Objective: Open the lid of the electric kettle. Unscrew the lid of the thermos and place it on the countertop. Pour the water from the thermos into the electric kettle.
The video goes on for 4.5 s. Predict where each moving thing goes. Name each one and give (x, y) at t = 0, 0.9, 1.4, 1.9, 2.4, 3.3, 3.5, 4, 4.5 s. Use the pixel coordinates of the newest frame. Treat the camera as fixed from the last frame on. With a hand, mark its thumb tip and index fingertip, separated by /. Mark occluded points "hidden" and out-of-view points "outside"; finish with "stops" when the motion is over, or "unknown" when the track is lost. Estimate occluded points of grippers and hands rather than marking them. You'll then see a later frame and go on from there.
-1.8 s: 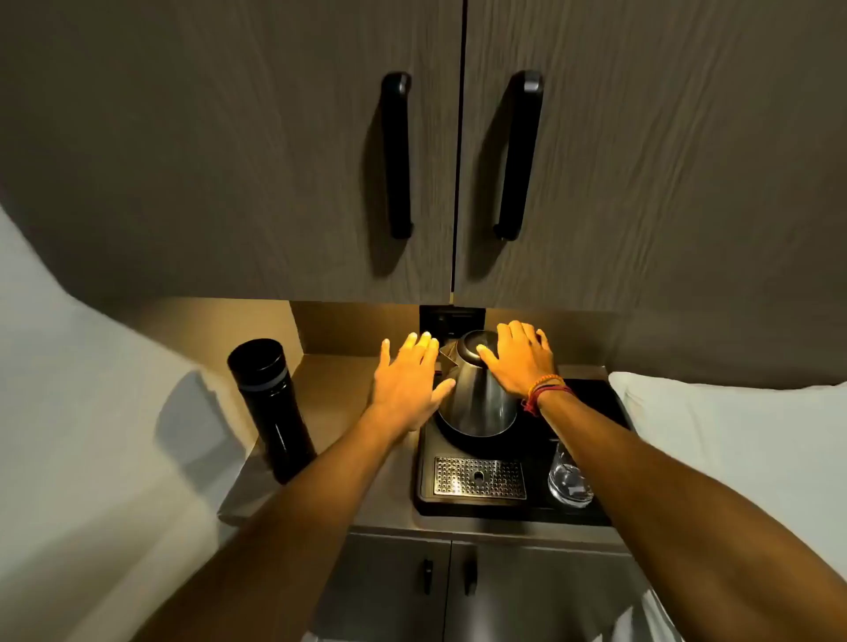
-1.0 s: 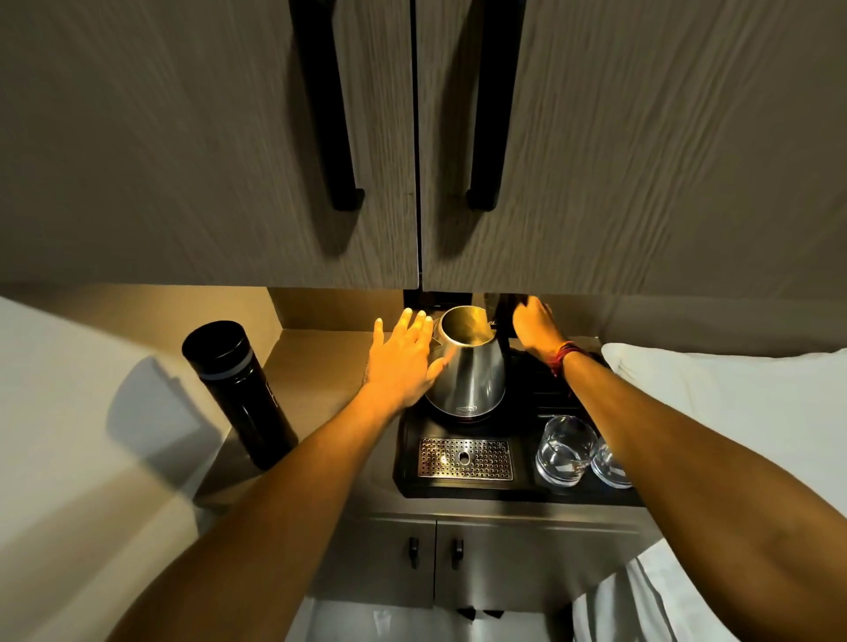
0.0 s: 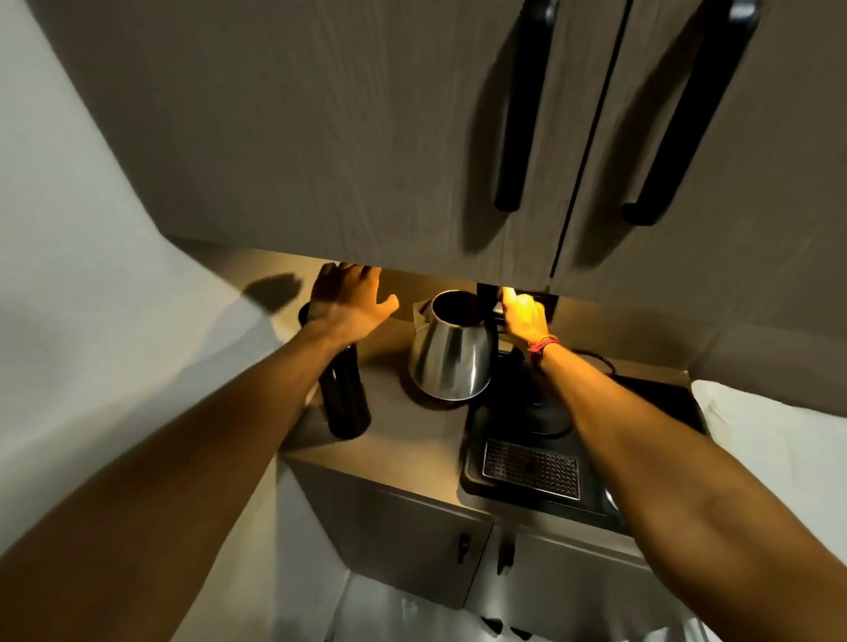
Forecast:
stainless steel electric kettle: (454, 349) (411, 369) stops
black thermos: (340, 384) (340, 384) (340, 384) (340, 384) (340, 384) (337, 380) (340, 380) (344, 374) (342, 361)
round black thermos lid: (310, 316) (330, 317) (329, 298) (406, 436) (406, 448) (397, 447) stops
left hand: (393, 302)/(372, 278) (350, 330)/(327, 282) (348, 305)/(317, 275) (412, 458)/(406, 415) (413, 442)/(400, 410) (366, 366)/(327, 343) (371, 363)/(338, 340) (384, 356)/(356, 337) (374, 368)/(357, 344)
right hand: (515, 320)/(517, 328) (444, 312)/(451, 314) (443, 314)/(449, 287) (449, 322)/(461, 301) (449, 324)/(459, 303) (449, 345)/(449, 306) (448, 332)/(454, 305) (446, 320)/(461, 302) (444, 312)/(467, 301)

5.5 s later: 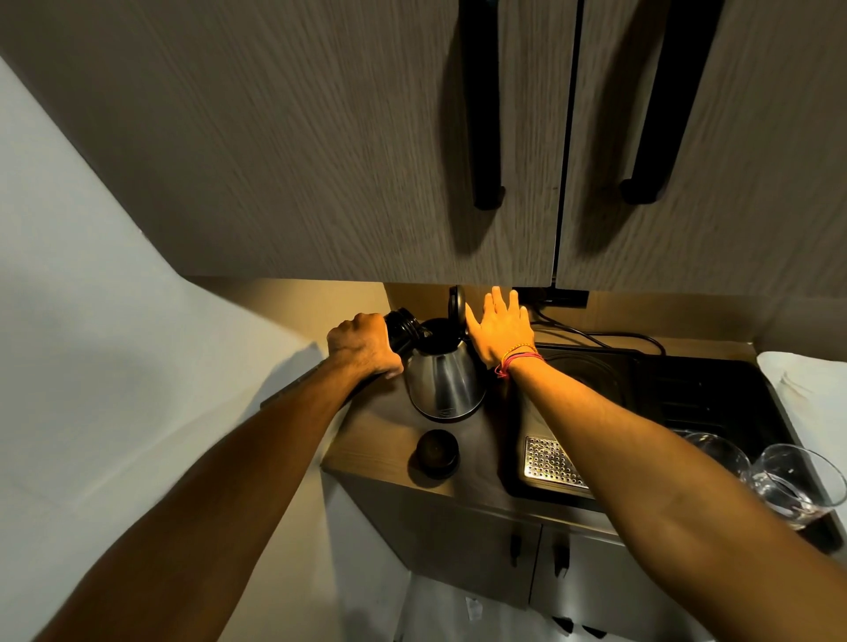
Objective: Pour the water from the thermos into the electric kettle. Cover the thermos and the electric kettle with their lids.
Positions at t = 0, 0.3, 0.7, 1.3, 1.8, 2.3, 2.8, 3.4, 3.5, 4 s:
black thermos: (347, 357) (348, 360) (350, 363) (371, 378) (366, 386) (363, 387) (363, 389) stops
round black thermos lid: (437, 451) (437, 451) (437, 451) (437, 451) (437, 451) (437, 451) (432, 455) (351, 312) (339, 327) (334, 338)
left hand: (390, 374)/(376, 345) (390, 375)/(378, 343) (392, 375)/(380, 346) (396, 362)/(370, 342) (386, 373)/(349, 351) (384, 381)/(350, 358) (393, 462)/(361, 425) (372, 384)/(336, 355) (375, 380)/(342, 356) (373, 382)/(343, 360)
right hand: (470, 317)/(492, 297) (469, 311)/(493, 296) (468, 311)/(492, 295) (455, 341)/(445, 311) (418, 331)/(429, 307) (414, 341)/(416, 316) (437, 477)/(419, 435) (338, 343)/(333, 291) (332, 355)/(319, 306) (324, 366)/(325, 318)

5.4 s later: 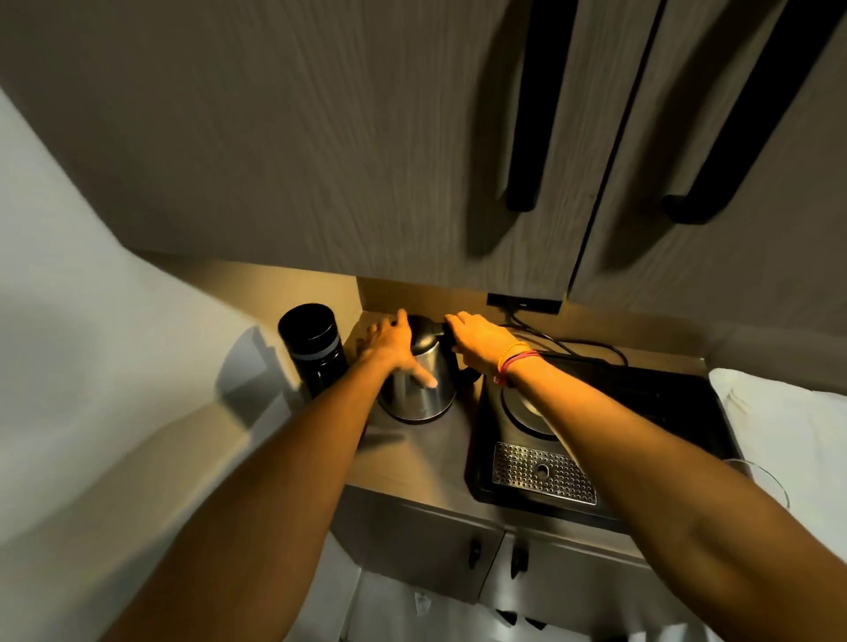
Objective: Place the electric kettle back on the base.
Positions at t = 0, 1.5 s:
stainless steel electric kettle: (420, 375) (556, 378)
left hand: (431, 383)/(398, 313) (594, 388)/(555, 320)
right hand: (459, 349)/(454, 325) (625, 355)/(623, 343)

